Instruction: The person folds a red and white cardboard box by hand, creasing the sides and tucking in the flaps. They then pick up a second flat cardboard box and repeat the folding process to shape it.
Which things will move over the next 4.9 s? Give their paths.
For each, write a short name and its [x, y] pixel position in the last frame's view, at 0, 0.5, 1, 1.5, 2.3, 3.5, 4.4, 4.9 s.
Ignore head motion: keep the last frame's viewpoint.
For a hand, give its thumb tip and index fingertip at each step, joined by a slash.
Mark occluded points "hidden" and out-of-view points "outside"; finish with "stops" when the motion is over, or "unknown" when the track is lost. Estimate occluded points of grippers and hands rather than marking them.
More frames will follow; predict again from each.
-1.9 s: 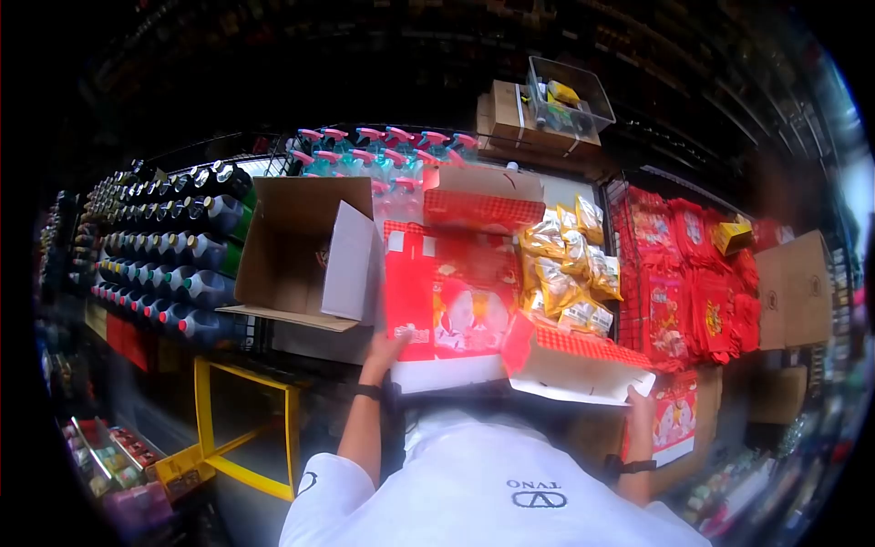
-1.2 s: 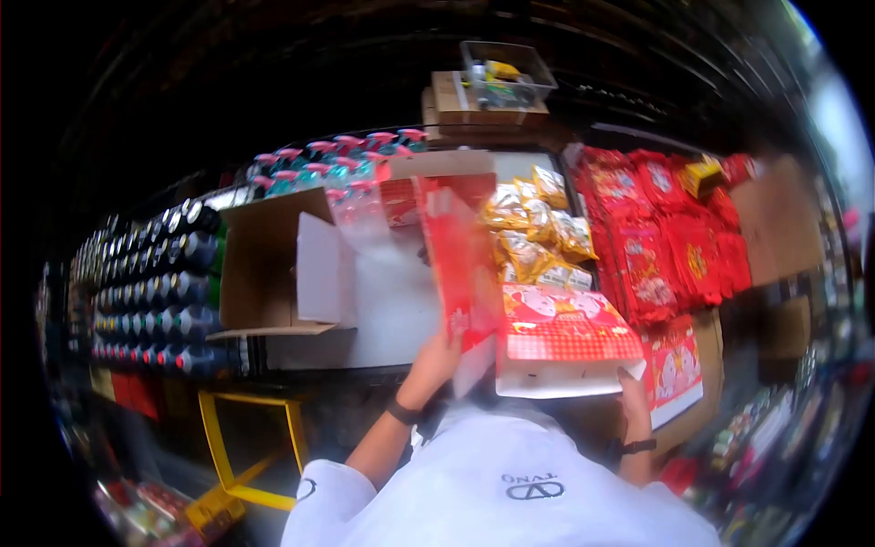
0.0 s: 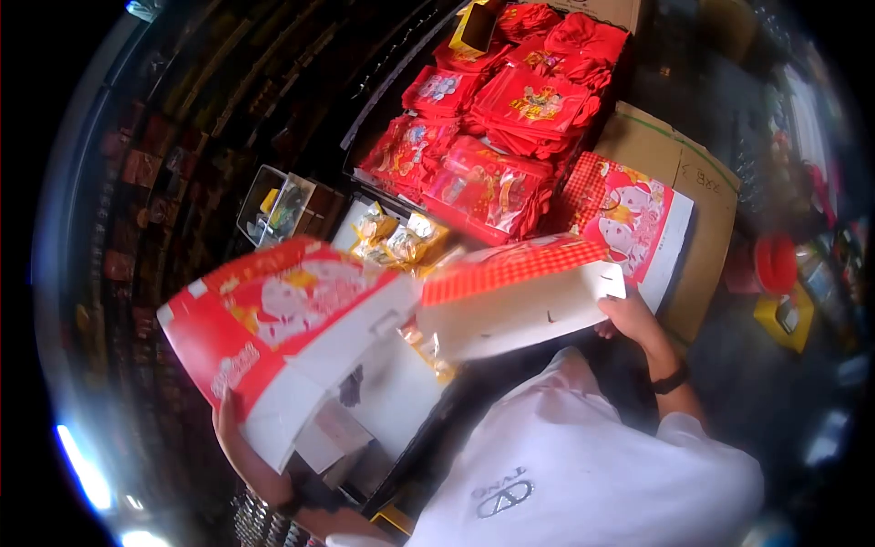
assembled red and white gift box: [517, 294] [580, 267] [567, 304] [359, 369] [348, 360] [324, 362] [317, 366] [317, 363]
stack of flat red gift boxes: [284, 335] [450, 188] [465, 215] stops
purple work glove: [351, 387] [351, 387] [351, 387] [351, 387] [350, 386] [269, 470] hidden hidden
left hand: [229, 407]/[229, 381] [417, 238]/[423, 232] [440, 303]/[432, 300] [384, 425]/[350, 418] [361, 399]/[343, 395] [278, 474]/[272, 476] [299, 402]/[309, 398] [300, 401]/[305, 391]
right hand: [600, 301]/[594, 301] [644, 325]/[637, 329] [665, 301]/[656, 292] [404, 343]/[415, 341] [368, 350]/[377, 352] [338, 333]/[342, 339] [295, 313]/[309, 303] [320, 306]/[334, 299]

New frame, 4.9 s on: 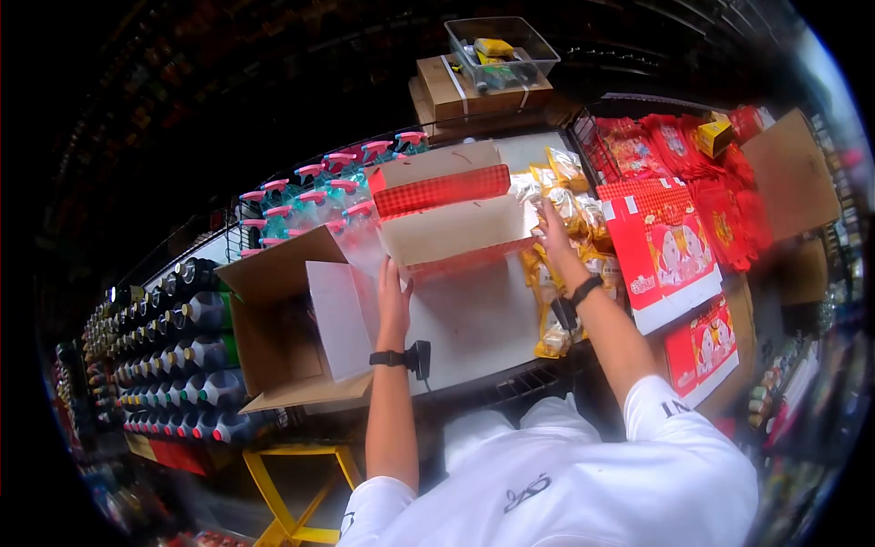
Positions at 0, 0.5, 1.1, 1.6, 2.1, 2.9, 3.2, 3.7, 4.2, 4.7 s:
assembled red and white gift box: [458, 239] [449, 233] [458, 243] [464, 245] [464, 267] [734, 376] stops
left hand: [390, 264]/[389, 253] [383, 269]/[384, 257] [388, 299]/[379, 287] [422, 280]/[394, 259] [406, 308]/[391, 291] [470, 378]/[468, 365] [533, 372]/[535, 359] [610, 374]/[606, 364] [635, 362]/[630, 351] [638, 362]/[632, 348]
right hand: [549, 198]/[539, 201] [516, 216]/[511, 215] [530, 254]/[533, 243] [514, 257]/[526, 232] [509, 270]/[520, 235] [574, 326]/[573, 314] [639, 336]/[640, 330] [677, 307]/[674, 314] [673, 302]/[668, 304] [687, 306]/[681, 312]

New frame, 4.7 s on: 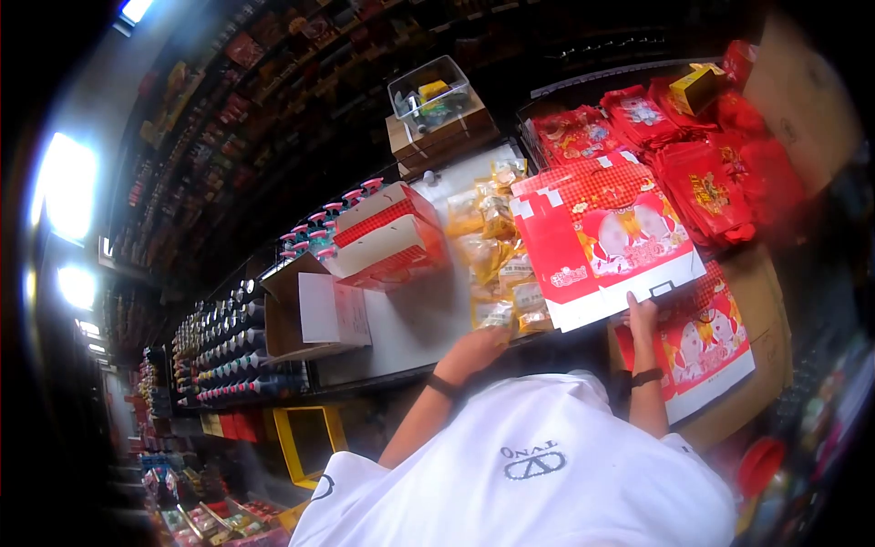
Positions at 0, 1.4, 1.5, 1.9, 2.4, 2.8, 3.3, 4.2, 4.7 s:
flat red and white gift box: [607, 246] [435, 273] [439, 262] [445, 260] [441, 252] [433, 247] [440, 258] [428, 255] [414, 245]
left hand: [505, 346]/[507, 333] [340, 287]/[340, 273] [357, 288]/[348, 275] [384, 303]/[358, 281] [389, 305]/[352, 279] [384, 306]/[342, 279] [394, 317]/[359, 280] [394, 304]/[369, 286] [373, 305]/[358, 288]
right hand: [630, 293]/[628, 302] [574, 276]/[566, 266] [570, 273]/[561, 262] [570, 272]/[561, 261] [570, 276]/[563, 264] [564, 280]/[564, 265] [546, 283]/[546, 255] [494, 305]/[534, 244] [490, 298]/[508, 266]

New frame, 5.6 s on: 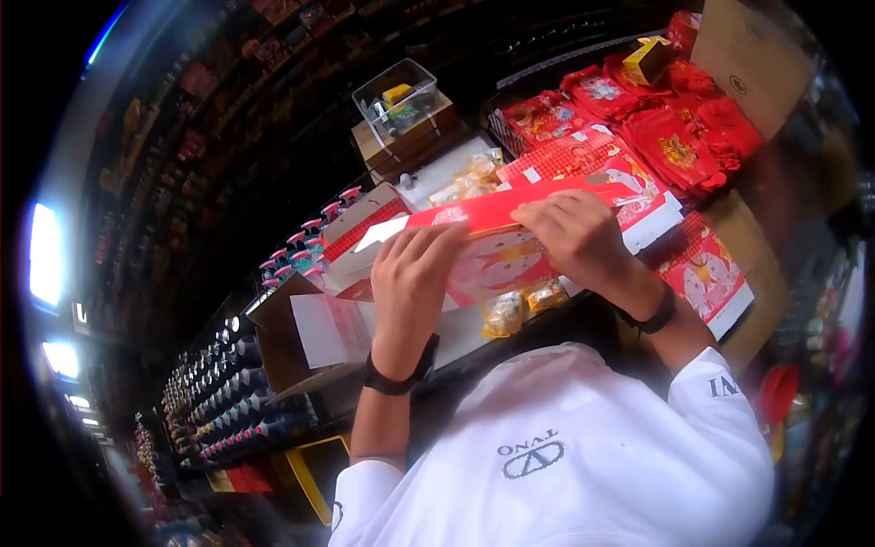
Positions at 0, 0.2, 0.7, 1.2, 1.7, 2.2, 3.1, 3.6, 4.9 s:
flat red and white gift box: [485, 243] [490, 251] [476, 279] [477, 278] [461, 301] [480, 296] [488, 305] [478, 297] [466, 311]
left hand: [461, 248]/[462, 226] [459, 259]/[463, 243] [426, 278]/[434, 264] [460, 293]/[466, 277] [489, 303]/[490, 290] [423, 316]/[433, 296] [456, 310]/[466, 292] [415, 315]/[421, 300] [433, 317]/[431, 310]
right hand: [534, 232]/[524, 210] [519, 248]/[510, 229] [539, 245]/[527, 229] [531, 263]/[519, 252] [528, 284]/[512, 272] [552, 262]/[534, 251] [537, 284]/[517, 272] [556, 268]/[535, 263] [510, 282]/[491, 268]

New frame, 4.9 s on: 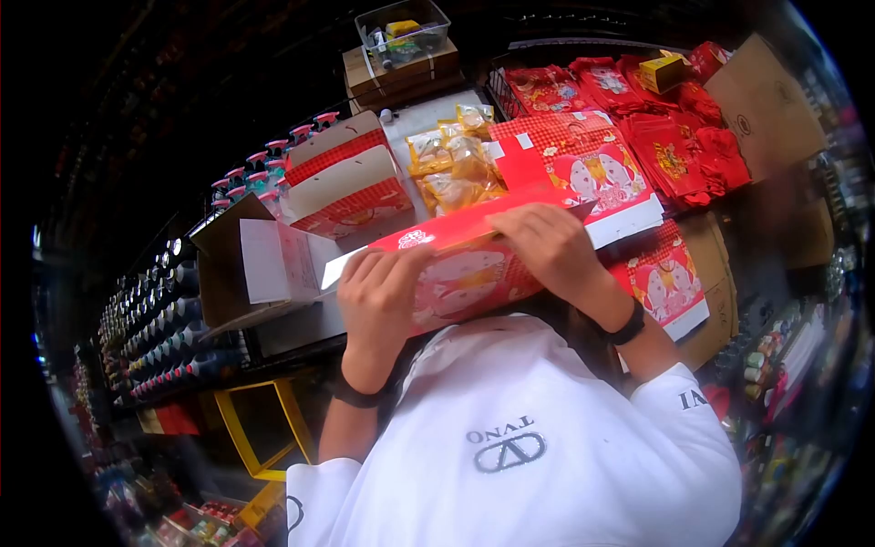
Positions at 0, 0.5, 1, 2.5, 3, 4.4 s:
flat red and white gift box: [462, 263] [472, 248] [476, 243] [475, 209] [452, 183] [466, 225]
left hand: [423, 263]/[423, 253] [446, 259]/[448, 248] [433, 328]/[409, 220] [390, 249]/[397, 231] [337, 252]/[341, 237] [395, 282]/[399, 280]
right hand: [514, 239]/[499, 220] [534, 248]/[519, 232] [527, 263]/[511, 254] [513, 206]/[526, 162] [572, 195]/[566, 190] [595, 208]/[591, 191]

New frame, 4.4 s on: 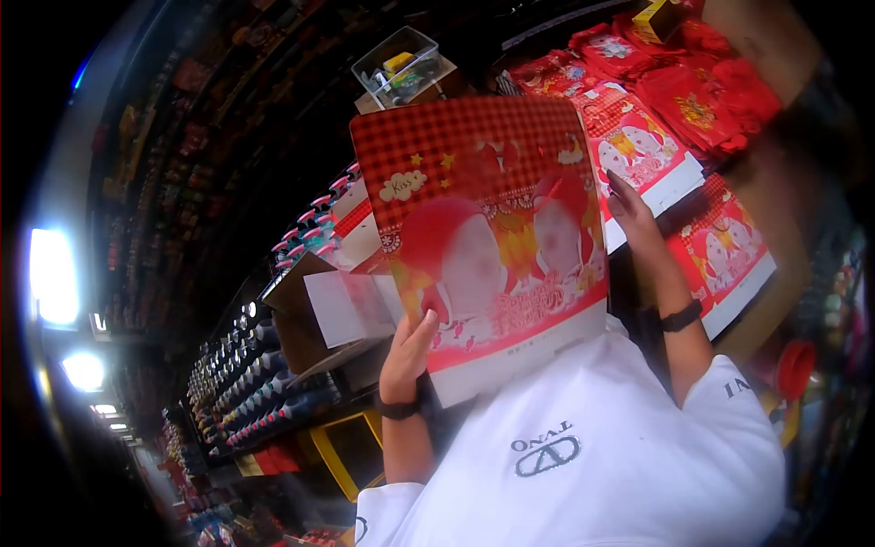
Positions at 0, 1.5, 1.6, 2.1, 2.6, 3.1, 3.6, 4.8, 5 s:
flat red and white gift box: [485, 246] [481, 218] [475, 206] [488, 237] [495, 242] [488, 268] [489, 275] [455, 275] [462, 251]
left hand: [430, 313]/[436, 310] [355, 277]/[342, 262] [346, 282]/[324, 266] [465, 269]/[474, 248] [465, 274]/[489, 257] [434, 291]/[444, 276] [463, 281]/[474, 264] [416, 290]/[424, 273] [406, 294]/[416, 274]
right hand: [610, 194]/[608, 174] [592, 198]/[576, 191] [584, 204]/[571, 195] [544, 248]/[533, 237] [535, 264]/[522, 248] [551, 247]/[539, 233] [523, 262]/[513, 251] [511, 254]/[495, 244] [547, 225]/[531, 214]

